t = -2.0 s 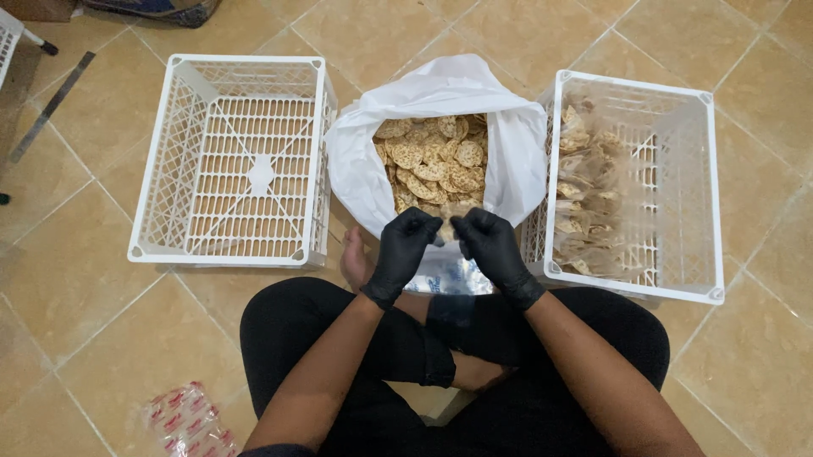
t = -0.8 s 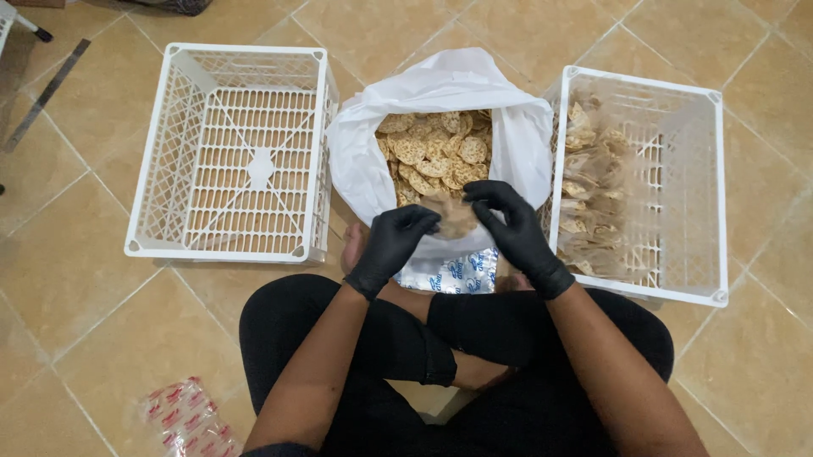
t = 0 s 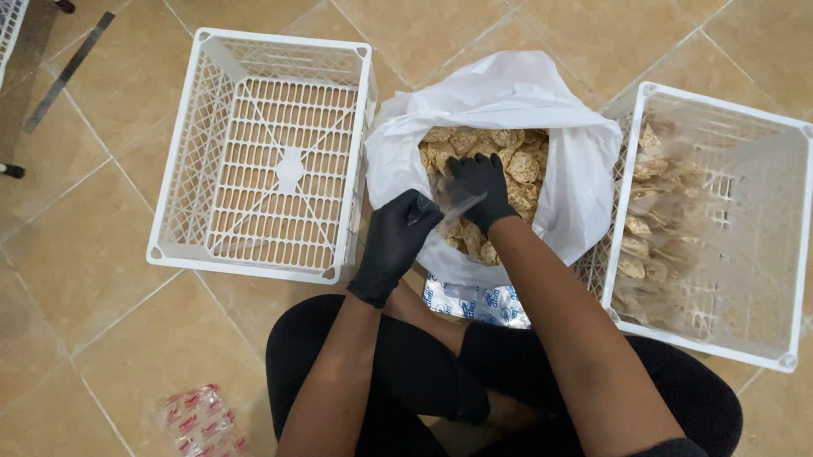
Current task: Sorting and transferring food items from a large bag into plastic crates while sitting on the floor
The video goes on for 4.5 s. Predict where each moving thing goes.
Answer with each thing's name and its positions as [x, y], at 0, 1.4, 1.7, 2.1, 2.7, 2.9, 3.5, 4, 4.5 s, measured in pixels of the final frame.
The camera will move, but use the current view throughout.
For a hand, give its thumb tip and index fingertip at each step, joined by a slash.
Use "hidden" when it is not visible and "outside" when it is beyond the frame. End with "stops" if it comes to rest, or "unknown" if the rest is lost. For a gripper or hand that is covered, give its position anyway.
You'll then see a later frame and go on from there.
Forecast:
small clear plastic pouch: [457, 206] [507, 258] [501, 271] [501, 263] [503, 270] [504, 241] [455, 211] [482, 215] [499, 241]
round tempeh chip: hidden [508, 258] [500, 279] [501, 274] [504, 294] [487, 253] hidden hidden hidden
round tempeh chip: hidden hidden hidden hidden hidden hidden hidden [528, 201] [551, 223]
left hand: [438, 212]/[432, 215] [489, 268]/[485, 263] [493, 257]/[501, 255] [481, 249]/[500, 241] [500, 268]/[511, 258] [485, 249]/[491, 241] [446, 211]/[441, 212] [467, 228]/[456, 226] [482, 247]/[474, 243]
right hand: [445, 184]/[449, 162] [534, 261]/[530, 253] [520, 261]/[515, 261] [525, 257]/[519, 248] [529, 264]/[526, 260] [574, 239]/[579, 205] [465, 225]/[468, 204] [544, 210]/[551, 197] [580, 227]/[588, 210]

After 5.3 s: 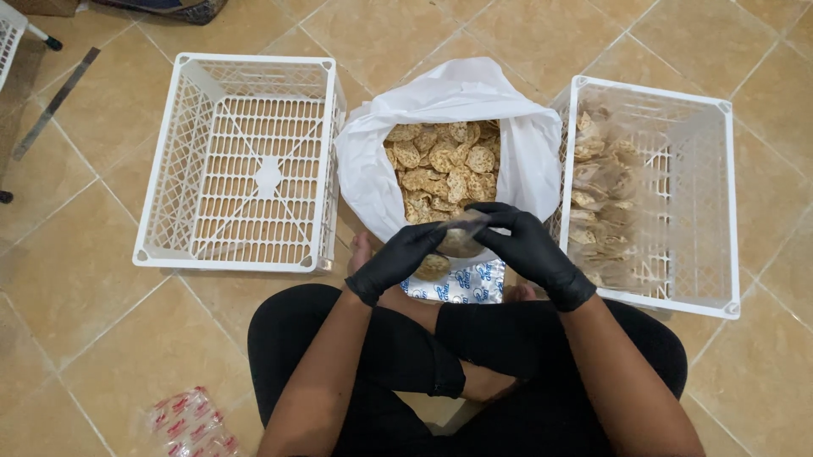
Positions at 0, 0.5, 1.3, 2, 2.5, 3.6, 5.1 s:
small clear plastic pouch: [451, 241] [448, 243] [452, 244] [426, 198] [440, 206] [451, 226] [439, 234]
round tempeh chip: [460, 240] [445, 253] [438, 267] [420, 218] [423, 225] hidden hidden
round tempeh chip: hidden hidden hidden hidden [476, 180] [464, 225] [431, 250]
left hand: [436, 227]/[450, 228] [434, 223]/[450, 222] [448, 237]/[454, 239] [413, 195]/[425, 189] [421, 203]/[432, 198] [438, 222]/[447, 219] [439, 211]/[451, 211]
right hand: [468, 229]/[468, 228] [462, 235]/[461, 232] [488, 230]/[491, 232] [471, 244]/[466, 215] [498, 183]/[505, 172] [484, 205]/[487, 202] [457, 228]/[457, 227]

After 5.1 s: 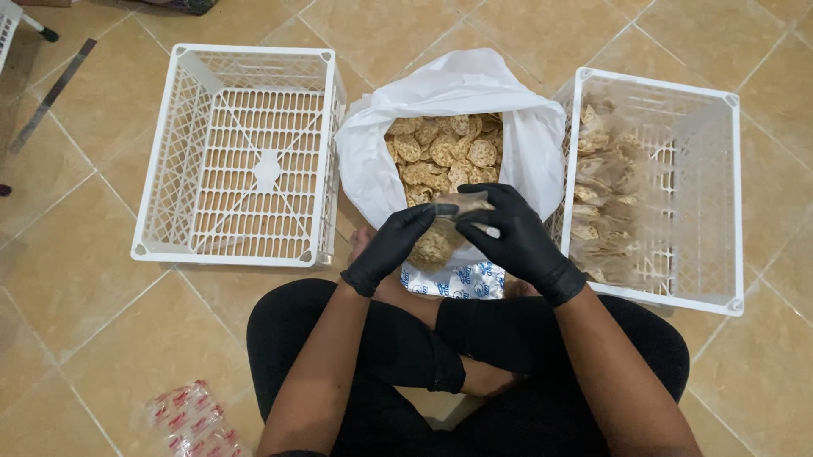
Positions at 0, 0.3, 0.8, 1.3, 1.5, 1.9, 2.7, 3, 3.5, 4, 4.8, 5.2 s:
small clear plastic pouch: [442, 228] [429, 208] [400, 181] [400, 179] [400, 179] [392, 174] [391, 169] [404, 175] [447, 204] [452, 210] [457, 221] [452, 229]
round tempeh chip: [433, 245] [418, 230] [388, 211] [390, 210] [390, 209] [383, 203] [384, 197] [396, 203] [418, 232] [422, 234] [429, 244] [430, 250]
round tempeh chip: hidden hidden hidden hidden hidden hidden hidden hidden [536, 158] [528, 176] [476, 212] [466, 228]
left hand: [441, 205]/[454, 205] [415, 188]/[431, 183] [365, 170]/[382, 160] [368, 169]/[387, 160] [367, 169]/[385, 161] [360, 163]/[379, 153] [359, 160]/[377, 150] [383, 164]/[402, 158] [425, 200]/[442, 201] [438, 210]/[440, 204] [442, 210]/[458, 209] [442, 211]/[462, 207]
right hand: [460, 223]/[459, 222] [520, 167]/[509, 166] [458, 235]/[462, 215] [442, 231]/[435, 205] [441, 231]/[439, 216] [432, 213]/[424, 172] [411, 165]/[410, 170] [433, 172]/[437, 165] [559, 160]/[572, 139] [553, 171]/[564, 147] [494, 210]/[498, 202] [480, 222]/[484, 215]

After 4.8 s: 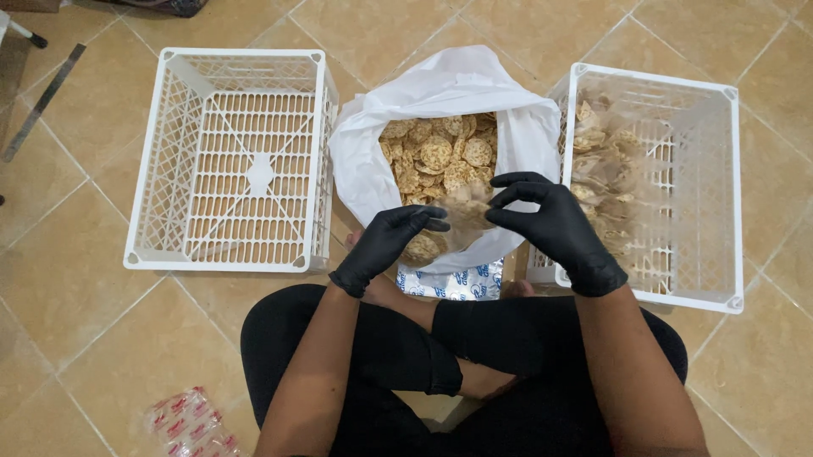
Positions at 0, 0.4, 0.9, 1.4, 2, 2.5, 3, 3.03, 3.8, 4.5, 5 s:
small clear plastic pouch: [450, 225] [445, 233] [409, 198] [403, 190] [420, 197] [444, 215] [449, 221] [449, 221] [448, 218] [447, 226] [442, 231]
round tempeh chip: [422, 249] [423, 255] [395, 232] [390, 229] [401, 232] [412, 244] [415, 246] [415, 246] [417, 245] [418, 254] [428, 264]
round tempeh chip: [469, 216] [459, 232] [411, 196] [402, 192] [421, 201] [437, 224] [440, 231] [440, 232] [443, 231] [438, 237] hidden
round tempeh chip: hidden hidden hidden hidden hidden [525, 159] [513, 168] [512, 168] [515, 166] [457, 227] [447, 228]
left hand: [434, 214]/[450, 212] [434, 215]/[455, 211] [393, 189]/[404, 178] [375, 175]/[386, 169] [396, 181]/[415, 176] [419, 202]/[436, 198] [428, 213]/[432, 208] [428, 214]/[430, 209] [430, 214]/[428, 208] [430, 212]/[434, 207] [397, 208]/[424, 202]
right hand: [487, 214]/[490, 205] [473, 226]/[477, 218] [512, 159]/[502, 155] [475, 200]/[469, 168] [463, 180]/[466, 172] [545, 158]/[560, 149] [534, 165]/[549, 155] [533, 165]/[549, 156] [536, 160]/[547, 155] [473, 209]/[481, 208] [469, 212]/[474, 205]

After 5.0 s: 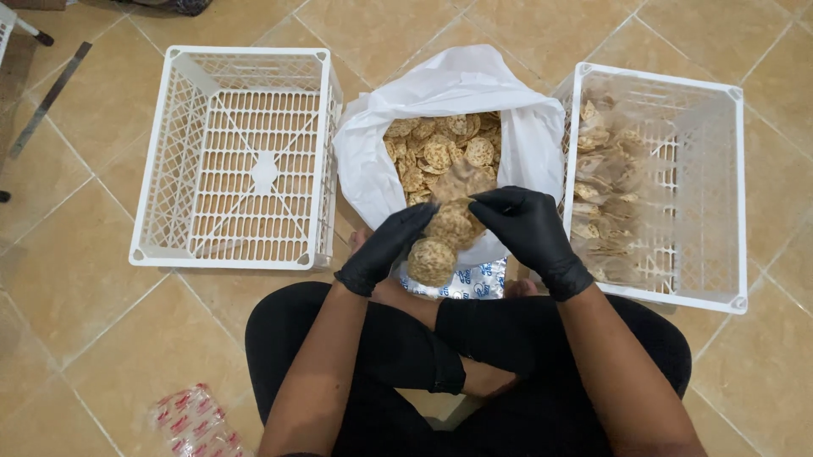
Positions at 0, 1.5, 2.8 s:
small clear plastic pouch: [445, 228] [423, 185] [448, 214]
round tempeh chip: [431, 261] [407, 226] [421, 249]
round tempeh chip: [450, 226] [424, 190] [444, 224]
left hand: [400, 205]/[426, 200] [399, 169]/[413, 164] [424, 200]/[444, 196]
right hand: [472, 209]/[477, 202] [472, 179]/[490, 140] [557, 160]/[567, 151]

